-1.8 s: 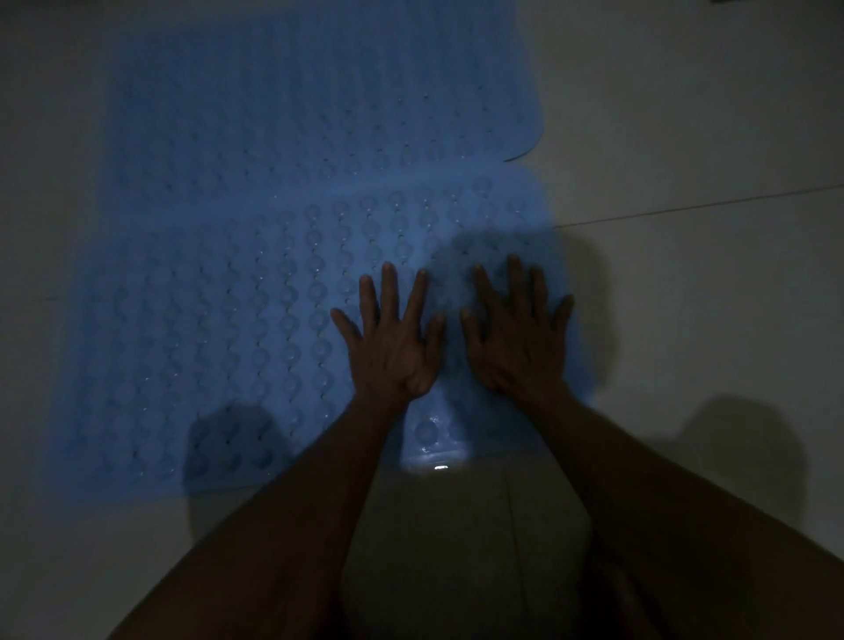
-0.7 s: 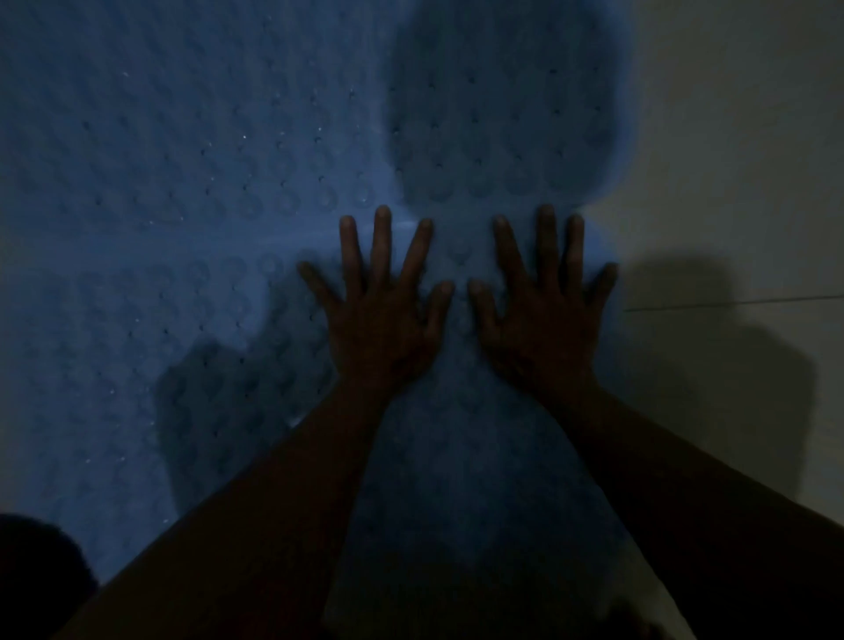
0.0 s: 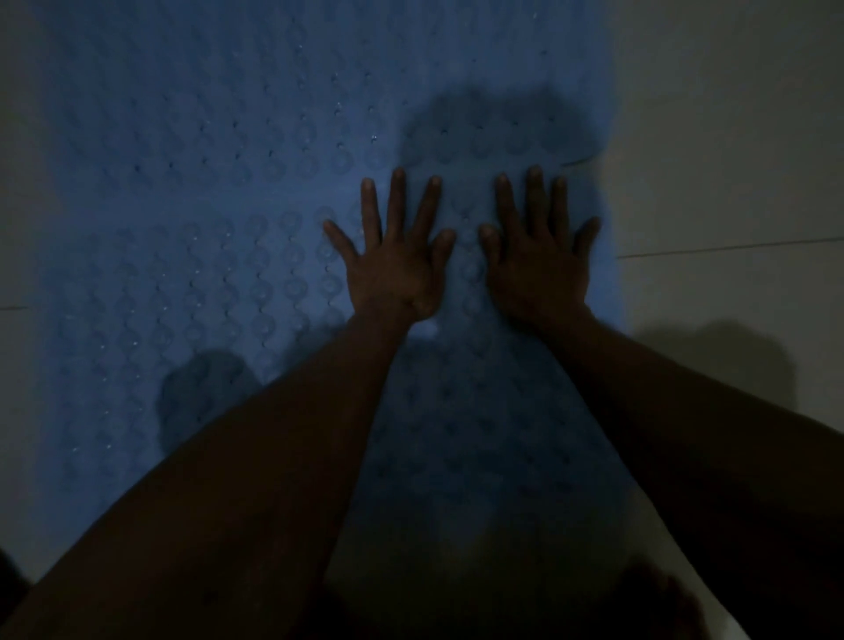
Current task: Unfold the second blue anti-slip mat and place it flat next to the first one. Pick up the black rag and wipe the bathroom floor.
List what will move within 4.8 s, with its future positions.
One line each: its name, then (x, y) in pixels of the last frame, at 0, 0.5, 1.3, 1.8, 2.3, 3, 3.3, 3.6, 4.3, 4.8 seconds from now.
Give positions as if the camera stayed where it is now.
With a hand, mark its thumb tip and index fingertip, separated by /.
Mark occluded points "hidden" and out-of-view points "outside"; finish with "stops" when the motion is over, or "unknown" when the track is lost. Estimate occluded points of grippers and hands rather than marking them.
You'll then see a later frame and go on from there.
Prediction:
left hand: (447, 229)/(429, 180) (437, 306)/(387, 230) unknown
right hand: (491, 230)/(510, 180) (541, 304)/(567, 241) unknown

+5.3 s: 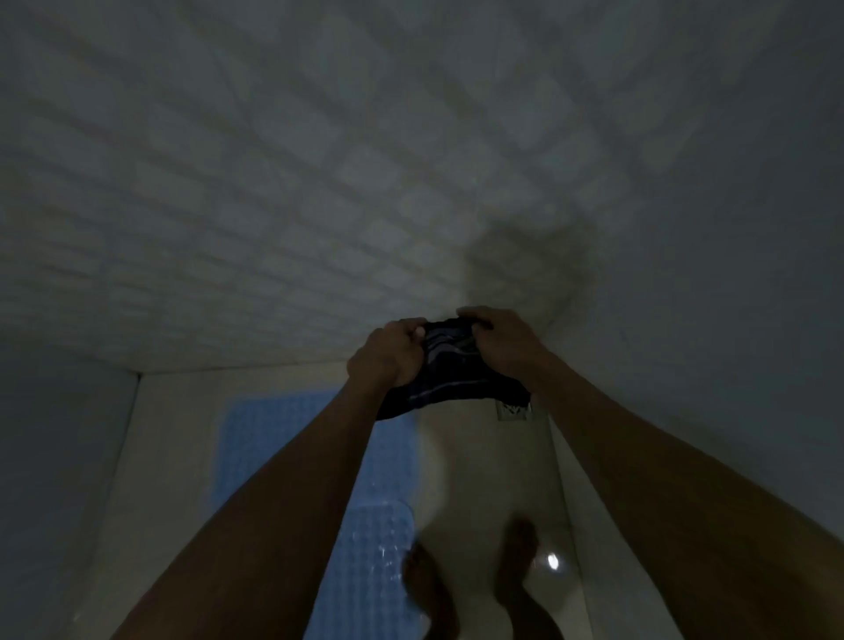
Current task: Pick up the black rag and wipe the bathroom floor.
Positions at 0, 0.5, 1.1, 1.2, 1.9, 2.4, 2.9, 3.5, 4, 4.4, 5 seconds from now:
black striped rag: (448, 364) (475, 405) (445, 406) (443, 399) (437, 373) (437, 374) (437, 388) (438, 409) (439, 424) (439, 434) (440, 458)
left hand: (419, 326)/(422, 318) (466, 389)/(459, 373) (440, 395)/(434, 382) (438, 389)/(431, 376) (434, 366)/(427, 355) (432, 368)/(424, 354) (433, 383)/(424, 369) (431, 404)/(423, 390) (433, 424)/(426, 413) (433, 431)/(425, 416) (436, 464)/(430, 439)
right hand: (479, 326)/(462, 310) (487, 382)/(488, 369) (449, 394)/(456, 379) (447, 389)/(453, 374) (440, 368)/(445, 354) (439, 370)/(447, 354) (440, 386)/(448, 368) (440, 407)/(447, 388) (440, 422)/(449, 403) (441, 434)/(451, 414) (445, 459)/(453, 435)

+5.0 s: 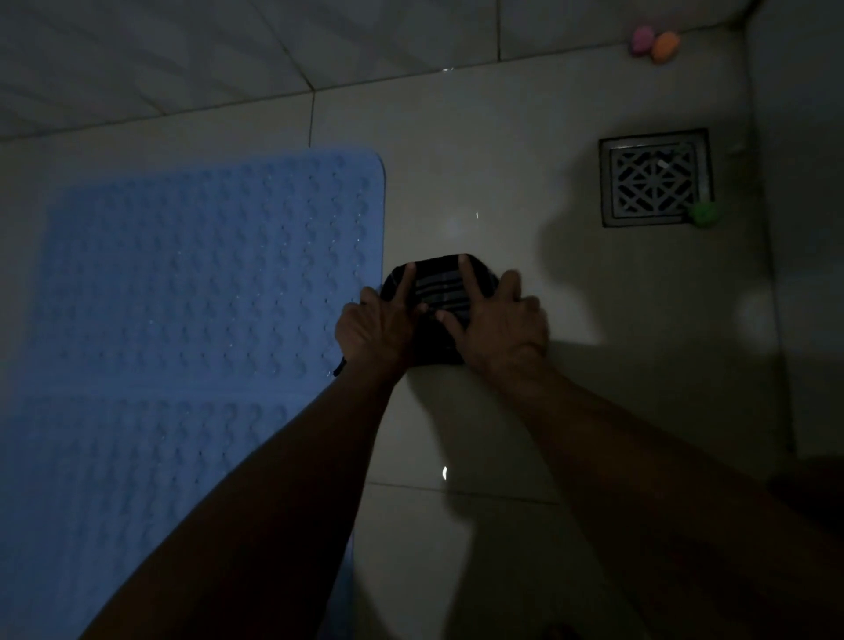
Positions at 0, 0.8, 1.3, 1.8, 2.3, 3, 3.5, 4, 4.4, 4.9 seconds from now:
black striped rag: (437, 310) (417, 460) (406, 549) (406, 589) (406, 618) outside outside outside outside outside
left hand: (422, 321)/(409, 257) (402, 449)/(381, 399) (391, 535)/(375, 477) (392, 578)/(371, 522) (390, 608)/(369, 553) outside outside outside outside outside
right hand: (443, 309)/(471, 253) (420, 464)/(452, 404) (411, 552)/(450, 491) (411, 595)/(446, 529) (407, 628)/(444, 561) outside outside outside outside outside

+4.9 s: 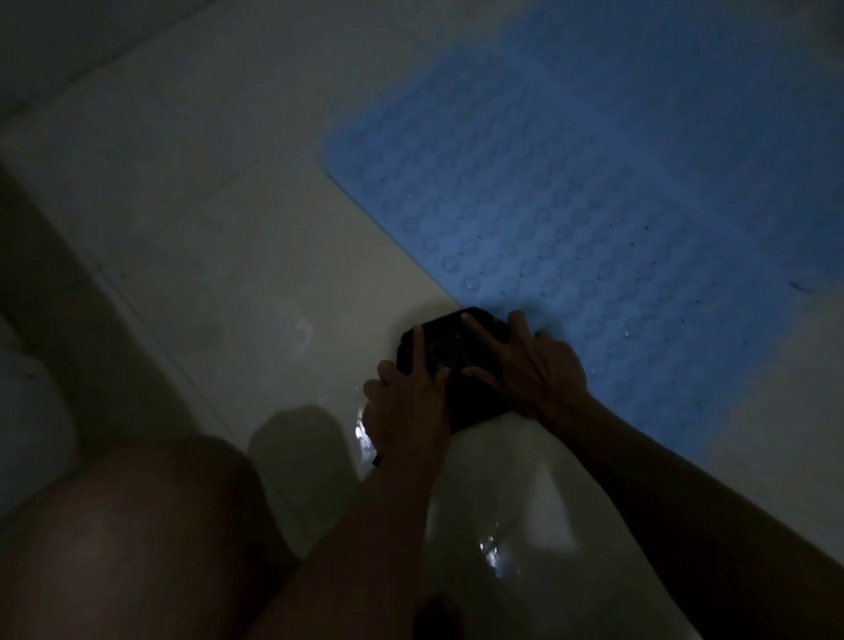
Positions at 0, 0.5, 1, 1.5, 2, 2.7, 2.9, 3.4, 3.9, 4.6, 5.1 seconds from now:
black striped rag: (459, 369) (411, 329) (363, 269) (328, 225) (291, 175) (325, 97) (345, 83) (399, 42) (447, 8) outside outside
left hand: (439, 365)/(408, 325) (396, 327)/(360, 292) (346, 265)/(308, 235) (315, 223)/(273, 198) (281, 170)/(249, 137) (316, 87)/(310, 48) (338, 72)/(335, 34) (396, 28)/outside outside outside outside
right hand: (463, 361)/(470, 307) (418, 321)/(417, 264) (366, 259)/(361, 206) (334, 215)/(326, 166) (298, 166)/(303, 117) (328, 93)/(362, 65) (351, 79)/(384, 53) (408, 42)/(437, 22) (460, 6)/outside outside outside

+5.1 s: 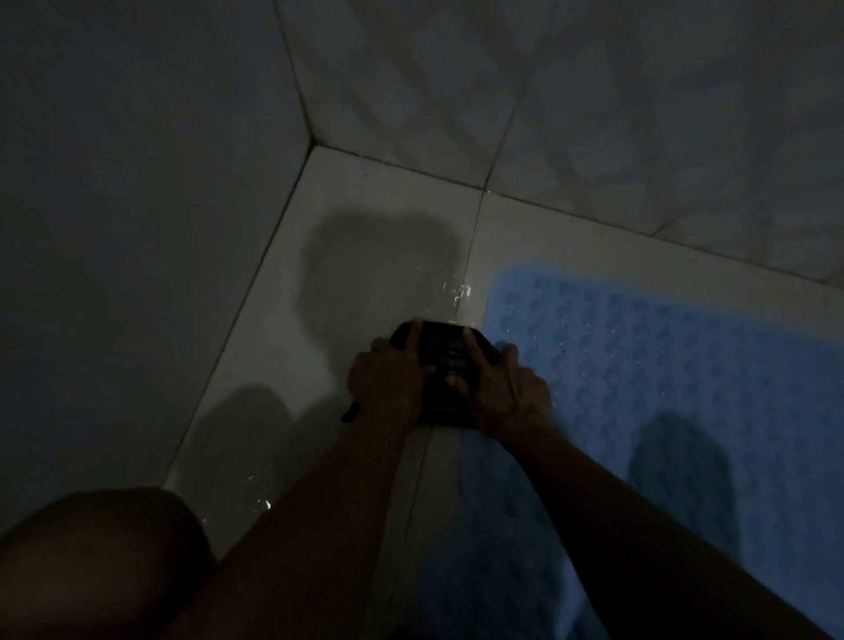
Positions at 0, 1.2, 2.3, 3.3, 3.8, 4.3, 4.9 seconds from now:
black striped rag: (442, 373) (477, 247) (596, 256) (698, 282) (713, 288) (779, 306) outside
left hand: (432, 369)/(414, 316) (462, 249)/(454, 196) (590, 257)/(575, 208) (690, 274)/(675, 237) (701, 283)/(685, 246) (772, 298)/(753, 260) outside
right hand: (451, 374)/(472, 325) (490, 244)/(505, 207) (611, 255)/(619, 219) (711, 279)/(731, 249) (729, 281)/(749, 251) (798, 301)/(814, 271) outside

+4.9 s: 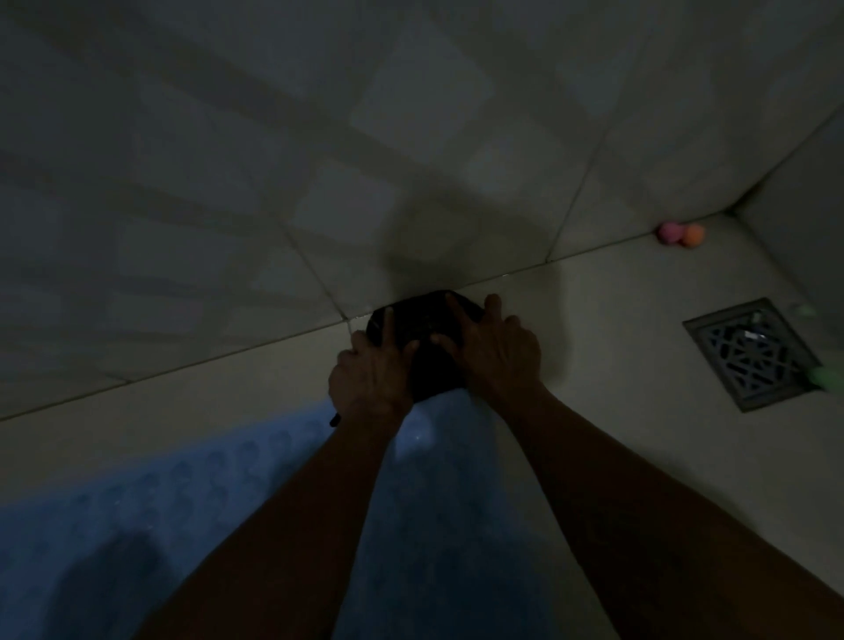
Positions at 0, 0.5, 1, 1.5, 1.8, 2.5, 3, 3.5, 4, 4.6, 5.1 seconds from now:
black striped rag: (426, 344) (514, 317) (557, 340) (575, 420) (567, 433) (575, 347) hidden hidden hidden hidden hidden
left hand: (413, 337)/(384, 301) (504, 316)/(474, 277) (546, 333)/(524, 290) (559, 413)/(537, 361) (564, 414)/(532, 363) (553, 285)/(530, 275) unknown
right hand: (438, 328)/(454, 287) (524, 301)/(544, 261) (573, 328)/(601, 289) (592, 417)/(633, 374) (597, 412)/(656, 388) (621, 306)/(648, 282) unknown

